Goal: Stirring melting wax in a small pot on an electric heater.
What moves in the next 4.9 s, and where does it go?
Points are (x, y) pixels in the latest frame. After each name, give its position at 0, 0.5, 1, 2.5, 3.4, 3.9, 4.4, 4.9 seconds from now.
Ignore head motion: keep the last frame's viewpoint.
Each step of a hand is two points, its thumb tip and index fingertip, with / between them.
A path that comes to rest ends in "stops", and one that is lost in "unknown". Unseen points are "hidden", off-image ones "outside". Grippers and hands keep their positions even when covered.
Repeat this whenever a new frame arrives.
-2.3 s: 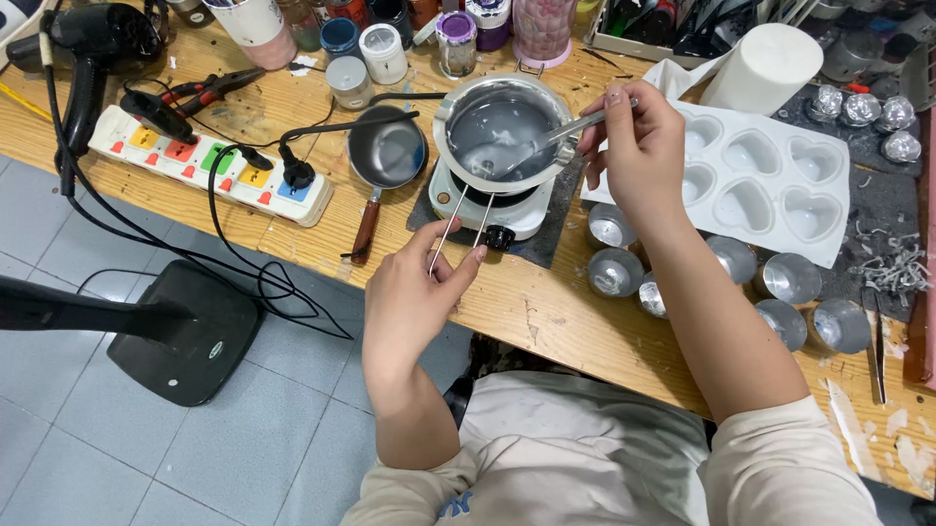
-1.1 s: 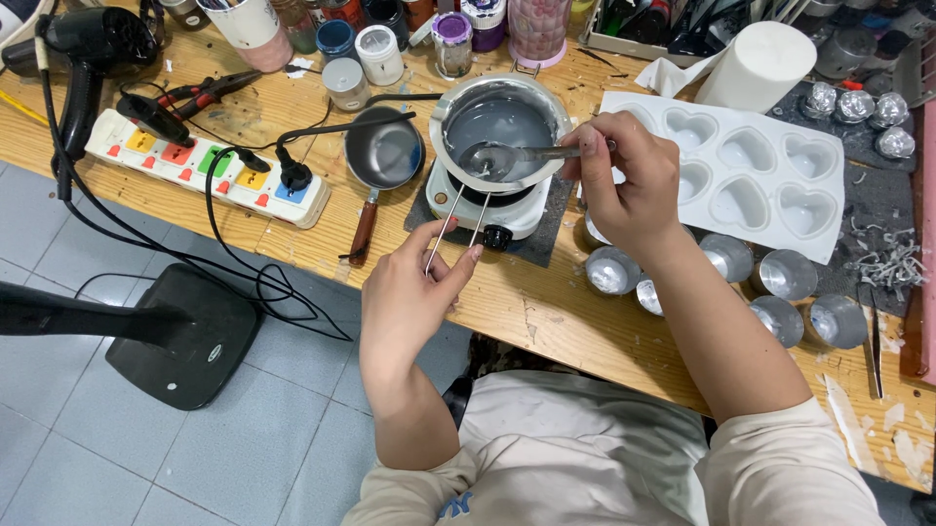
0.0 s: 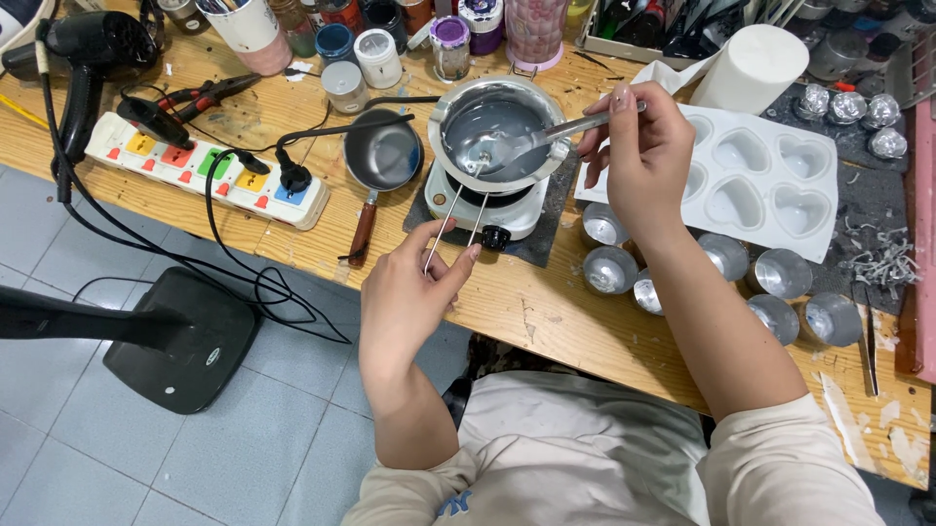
metal spoon: (556, 133) (542, 149) (533, 162) outside (829, 144) (577, 121) (545, 130) (530, 135)
left hand: (479, 252)/(455, 229) (478, 250)/(456, 228) (478, 249)/(455, 228) (459, 242)/(441, 216) (469, 241)/(449, 218) (479, 250)/(454, 224) stops
right hand: (620, 94)/(600, 112) (598, 132)/(587, 141) (580, 154)/(575, 162) outside outside (642, 104)/(620, 111) (575, 108)/(556, 121) (571, 121)/(554, 129)

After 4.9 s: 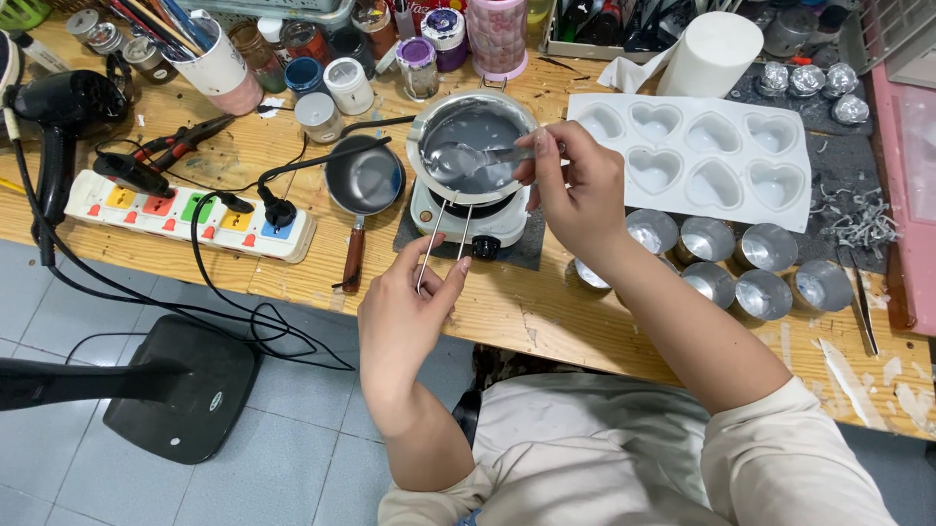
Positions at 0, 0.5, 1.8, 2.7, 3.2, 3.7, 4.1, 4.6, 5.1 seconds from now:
metal spoon: (505, 155) (502, 145) (592, 136) outside outside outside (603, 119) (529, 149) (515, 147)
right hand: (541, 138)/(527, 146) (555, 121)/(537, 132) (692, 108)/(658, 124) outside outside outside (679, 106)/(660, 111) (553, 121)/(542, 140) (567, 105)/(546, 125)

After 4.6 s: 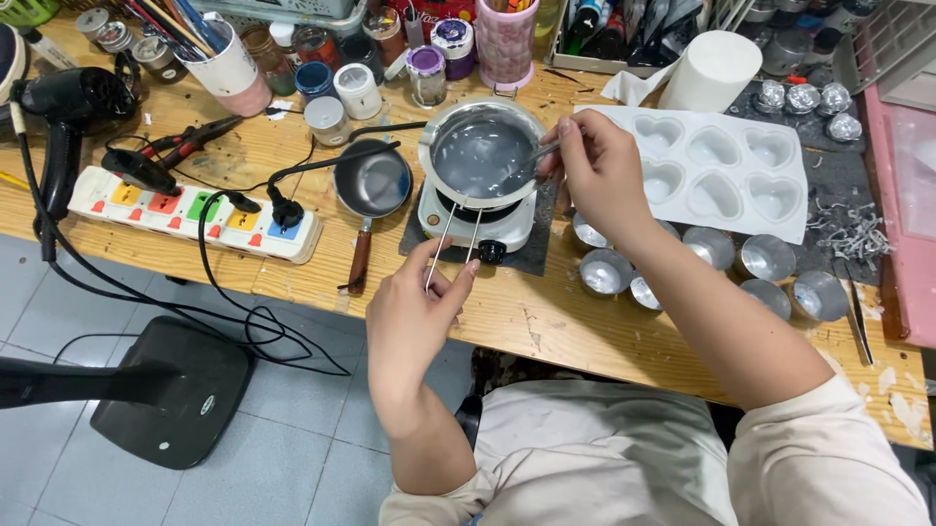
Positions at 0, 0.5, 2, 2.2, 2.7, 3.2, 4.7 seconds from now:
metal spoon: (534, 155) (521, 153) (536, 152) (539, 151) (545, 151) (541, 142) (515, 170)
right hand: (558, 128)/(547, 146) (572, 114)/(551, 132) (592, 104)/(573, 126) (590, 104)/(573, 125) (598, 95)/(581, 120) (602, 93)/(582, 115) (557, 158)/(548, 162)

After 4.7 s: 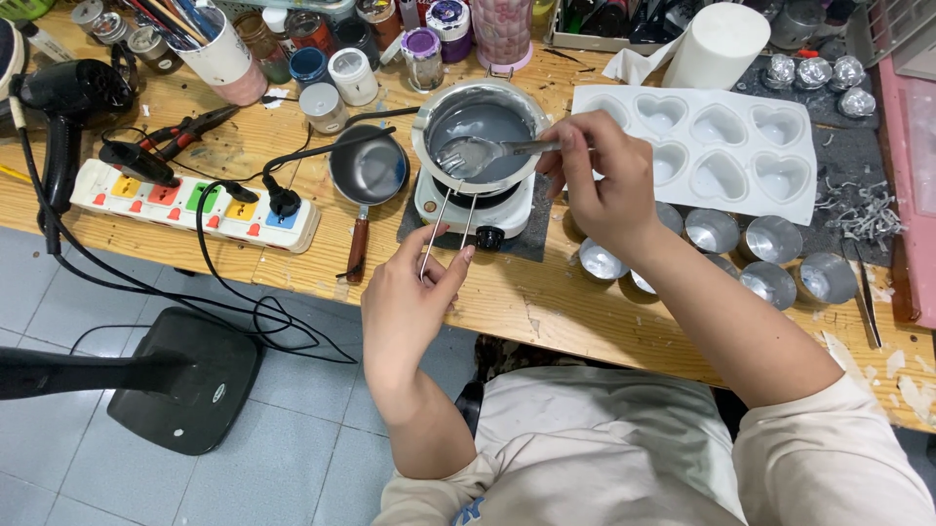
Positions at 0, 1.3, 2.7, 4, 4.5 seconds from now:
steel melting pot with wire handle: (480, 137) (302, 205) (457, 149) stops
metal spoon: (515, 149) (726, 125) (524, 115) (496, 140) (513, 150)
left hand: (472, 254)/(446, 231) (328, 322)/(307, 309) (453, 266)/(427, 243) (460, 267)/(433, 243) (460, 267)/(432, 241)
right hand: (559, 134)/(550, 140) (810, 124)/(778, 127) (568, 117)/(562, 112) (548, 117)/(533, 126) (525, 134)/(525, 141)

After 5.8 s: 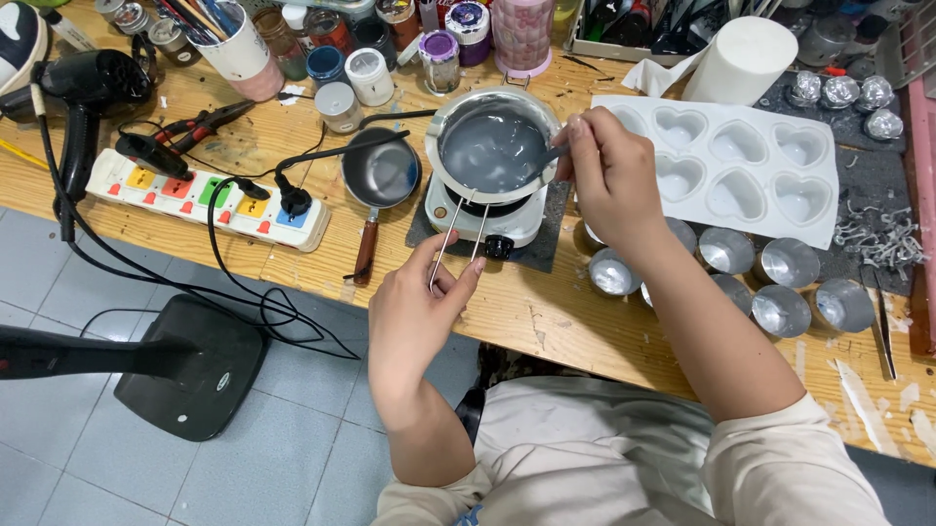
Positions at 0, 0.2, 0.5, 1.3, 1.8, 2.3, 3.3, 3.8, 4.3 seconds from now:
metal spoon: (547, 158) (537, 151) (539, 138) (546, 145) (551, 124) (547, 144) (548, 141) (543, 149) (540, 108)
left hand: (483, 266)/(456, 240) (484, 267)/(458, 240) (482, 267)/(457, 240) (483, 266)/(457, 242) (483, 266)/(458, 240) (482, 265)/(457, 240) (482, 264)/(454, 238) (532, 273)/(479, 220) (547, 232)/(568, 213)
right hand: (570, 127)/(561, 143) (587, 115)/(563, 137) (609, 101)/(580, 120) (574, 121)/(558, 134) (618, 93)/(592, 109) (567, 131)/(558, 137) (583, 122)/(576, 128) (539, 54)/(556, 62) (530, 23)/(557, 42)

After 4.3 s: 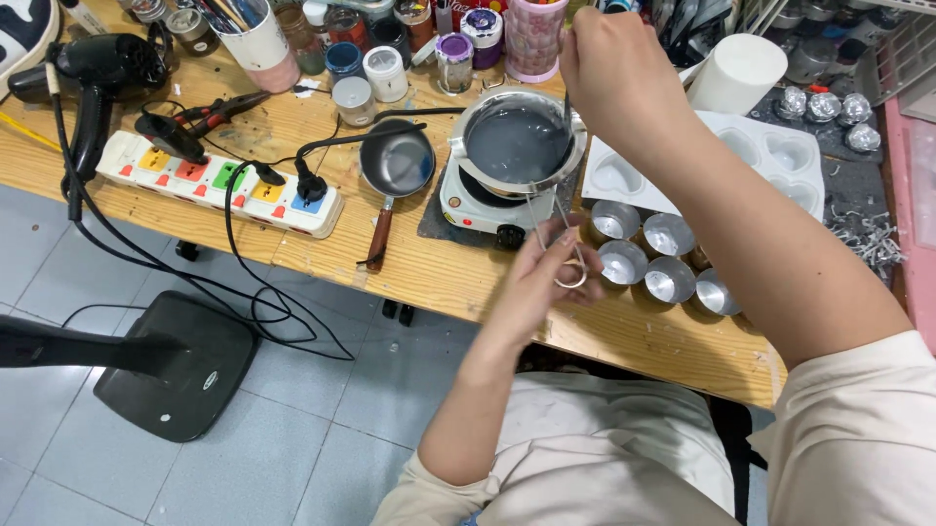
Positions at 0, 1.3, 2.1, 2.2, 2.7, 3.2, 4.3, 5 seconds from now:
metal spoon: (566, 117) (535, 88) (528, 80) (517, 79) (539, 75) (540, 94) (568, 85) (510, 81)
left hand: (568, 235)/(586, 219) (584, 212)/(608, 231) (588, 215)/(607, 231) (587, 215)/(609, 232) (586, 215)/(605, 233) stops
right hand: (563, 35)/(587, 55) (516, 1)/outside (529, 6)/(535, 2) outside outside outside outside outside

